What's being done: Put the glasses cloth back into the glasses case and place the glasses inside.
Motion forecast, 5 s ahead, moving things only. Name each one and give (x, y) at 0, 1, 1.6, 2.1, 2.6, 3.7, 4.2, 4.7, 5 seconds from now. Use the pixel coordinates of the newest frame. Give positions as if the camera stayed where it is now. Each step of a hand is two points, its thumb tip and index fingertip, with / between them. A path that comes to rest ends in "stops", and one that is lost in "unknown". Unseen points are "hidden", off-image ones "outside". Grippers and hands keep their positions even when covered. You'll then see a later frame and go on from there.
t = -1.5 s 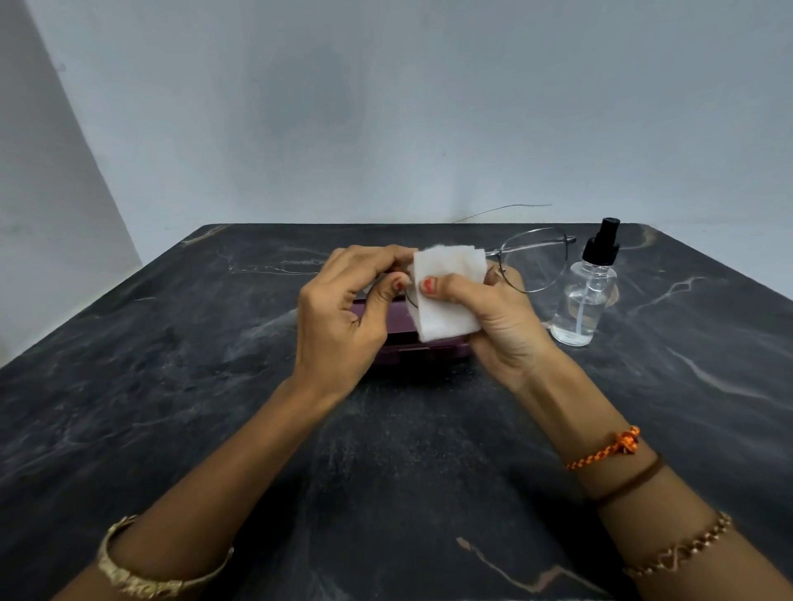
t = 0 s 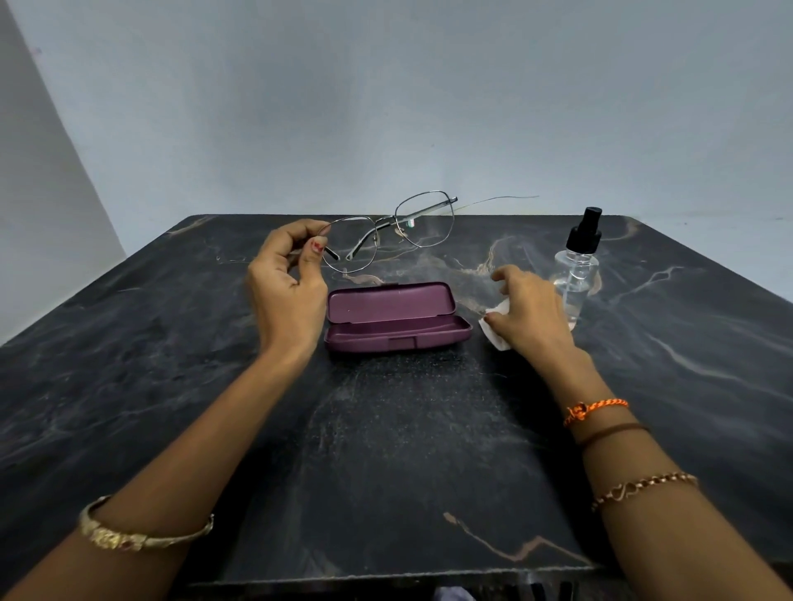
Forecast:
metal-framed glasses: (387, 228) (414, 252) (410, 250) (401, 253) (258, 255) (206, 343) (212, 347) (202, 349) (202, 349)
left hand: (317, 238)/(323, 221) (344, 246)/(353, 221) (339, 241)/(339, 210) (336, 246)/(342, 228) (179, 244)/(190, 234) (136, 322)/(171, 309) (151, 325)/(182, 309) (120, 298)/(132, 273) (242, 258)/(234, 224)
right hand: (494, 310)/(496, 268) (487, 227)/(484, 219) (481, 229)/(477, 221) (471, 238)/(467, 233) (340, 227)/(321, 245) (258, 320)/(251, 329) (264, 326)/(261, 329) (232, 311)/(242, 301) (379, 242)/(377, 234)

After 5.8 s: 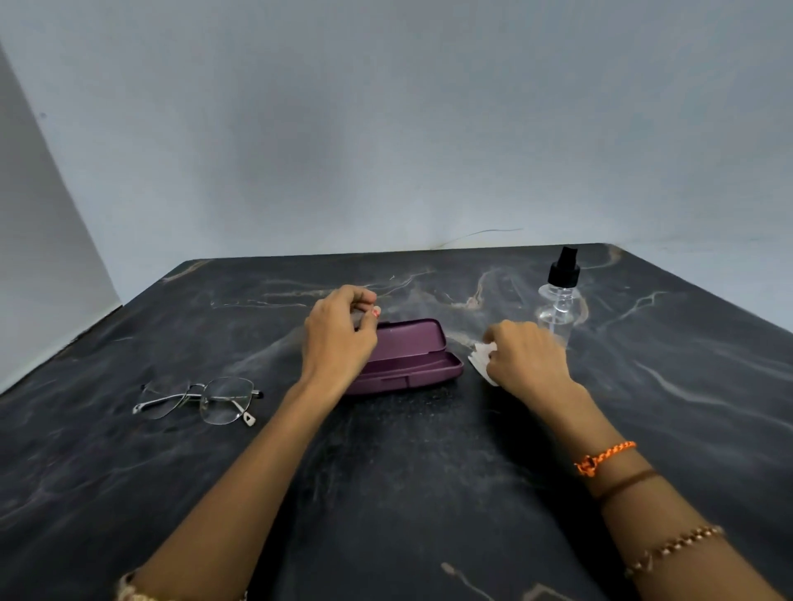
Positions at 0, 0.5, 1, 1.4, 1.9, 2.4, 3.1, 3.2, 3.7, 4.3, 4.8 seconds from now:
white glasses cloth: (484, 361) (477, 333) (439, 318) (431, 323) (434, 321) (399, 335) (389, 366) (388, 368) (390, 377) (391, 379) (400, 376)
left hand: (373, 304)/(374, 296) (395, 305)/(398, 310) (419, 309)/(432, 298) (422, 303)/(428, 301) (427, 308)/(435, 303) (352, 318)/(354, 292) (341, 373)/(337, 360) (340, 377)/(337, 364) (339, 391)/(342, 366) (347, 383)/(341, 367) (365, 370)/(350, 361)
right hand: (494, 351)/(493, 335) (495, 323)/(482, 301) (454, 306)/(461, 280) (446, 293)/(444, 278) (446, 303)/(446, 292) (449, 321)/(444, 306) (447, 352)/(441, 357) (447, 357)/(438, 360) (448, 372)/(436, 373) (444, 362)/(447, 371) (444, 341)/(451, 351)

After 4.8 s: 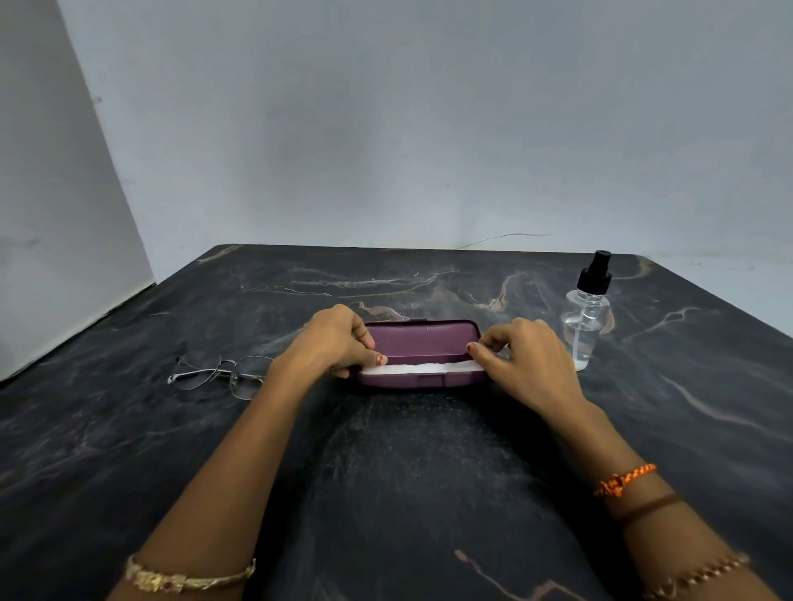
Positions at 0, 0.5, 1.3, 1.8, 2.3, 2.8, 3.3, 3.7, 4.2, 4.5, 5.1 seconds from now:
metal-framed glasses: (227, 374) (227, 374) (215, 378) (218, 373) (321, 330) (427, 328) (430, 350) (429, 360) (427, 364) stops
left hand: (387, 361)/(373, 351) (271, 294)/(283, 284) (172, 348)/(184, 353) (177, 346)/(185, 362) (263, 320)/(279, 329) (369, 311)/(370, 332) (374, 343)/(371, 354) (374, 352)/(372, 357) (377, 357)/(378, 356) (380, 364)/(361, 341) (383, 392)/(368, 333)
right hand: (467, 339)/(473, 350) (417, 354)/(413, 338) (294, 365)/(295, 365) (291, 359)/(297, 362) (400, 310)/(395, 310) (487, 330)/(480, 343) (488, 344)/(479, 344) (488, 357)/(481, 352) (485, 359)/(478, 351) (483, 359)/(477, 351) (473, 372)/(485, 306)

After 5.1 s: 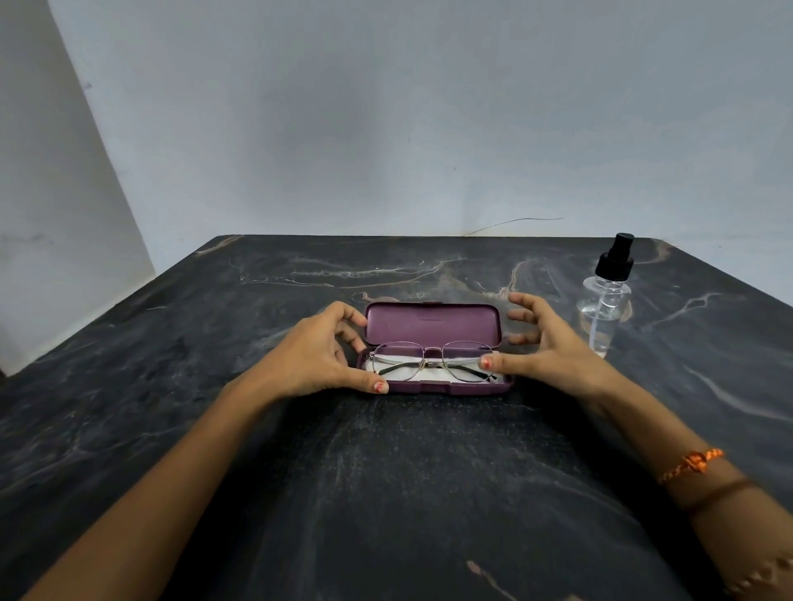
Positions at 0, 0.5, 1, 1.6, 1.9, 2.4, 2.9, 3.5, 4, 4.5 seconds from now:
left hand: (388, 389)/(371, 325) (389, 387)/(366, 298) (392, 387)/(388, 298) (405, 390)/(417, 327) (402, 390)/(412, 336) (404, 388)/(416, 343) (403, 384)/(415, 338) (415, 390)/(396, 299) (422, 378)/(396, 311) (421, 369)/(395, 322)
right hand: (484, 367)/(495, 296) (470, 397)/(479, 282) (463, 399)/(458, 345) (455, 395)/(433, 327) (456, 393)/(436, 337) (468, 400)/(447, 346) (455, 393)/(434, 343) (439, 384)/(456, 301) (443, 377)/(461, 302) (430, 393)/(447, 321)

